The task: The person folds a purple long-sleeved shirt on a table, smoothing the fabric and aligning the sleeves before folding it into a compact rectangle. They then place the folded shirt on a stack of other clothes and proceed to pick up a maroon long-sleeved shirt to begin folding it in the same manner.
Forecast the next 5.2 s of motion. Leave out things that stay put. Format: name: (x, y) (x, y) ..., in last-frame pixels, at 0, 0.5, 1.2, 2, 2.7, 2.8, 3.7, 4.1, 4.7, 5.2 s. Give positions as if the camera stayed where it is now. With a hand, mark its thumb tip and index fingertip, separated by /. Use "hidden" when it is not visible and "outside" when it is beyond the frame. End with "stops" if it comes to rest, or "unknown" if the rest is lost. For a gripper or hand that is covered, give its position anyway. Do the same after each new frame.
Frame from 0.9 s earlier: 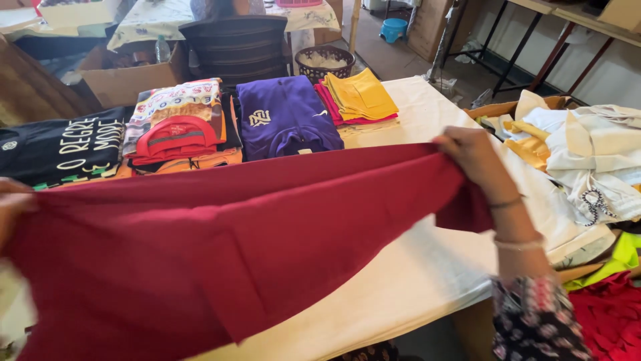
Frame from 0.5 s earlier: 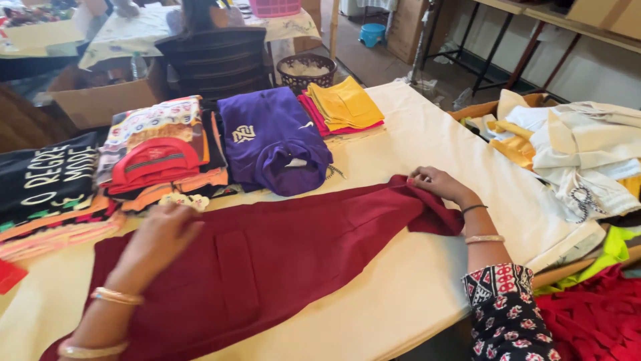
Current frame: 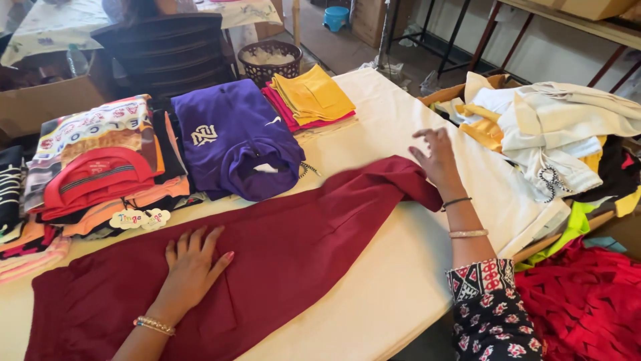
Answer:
maroon trousers: (245, 263) (244, 261) (253, 259) (248, 250) (206, 291) (210, 289) (268, 253) (236, 271) (232, 267) (229, 270)
left hand: (231, 258)/(221, 227) (197, 248)/(194, 237) (182, 256)/(181, 251) (358, 213)/(369, 201) outside outside (250, 282)/(242, 262) (157, 237)/(152, 227) (249, 302)/(244, 288) outside
right hand: (409, 149)/(415, 136) (416, 166)/(416, 169) (417, 164)/(434, 149) (411, 166)/(408, 156) (404, 178)/(405, 158) (414, 158)/(422, 139) (425, 171)/(433, 158) (431, 156)/(415, 147) (427, 169)/(440, 166) (430, 171)/(432, 160)

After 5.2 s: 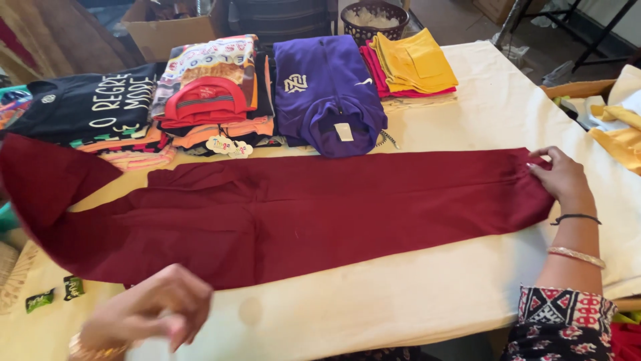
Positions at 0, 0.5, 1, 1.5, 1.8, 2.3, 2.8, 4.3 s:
maroon trousers: (290, 213) (291, 202) (290, 208) (296, 209) (280, 213) (289, 205) (282, 215) (309, 194)
left hand: (176, 327)/(185, 322) (296, 238)/(298, 221) (189, 295)/(210, 312) (121, 194)/(115, 190) (167, 180)/(161, 167) (209, 175)/(194, 162) (190, 174)/(176, 153) (402, 266)/(436, 246)
right hand: (529, 166)/(535, 154) (517, 167)/(522, 161) (524, 169)/(527, 160) (519, 150)/(526, 146) (490, 155)/(505, 139) (520, 152)/(526, 137) (532, 157)/(531, 144) unknown

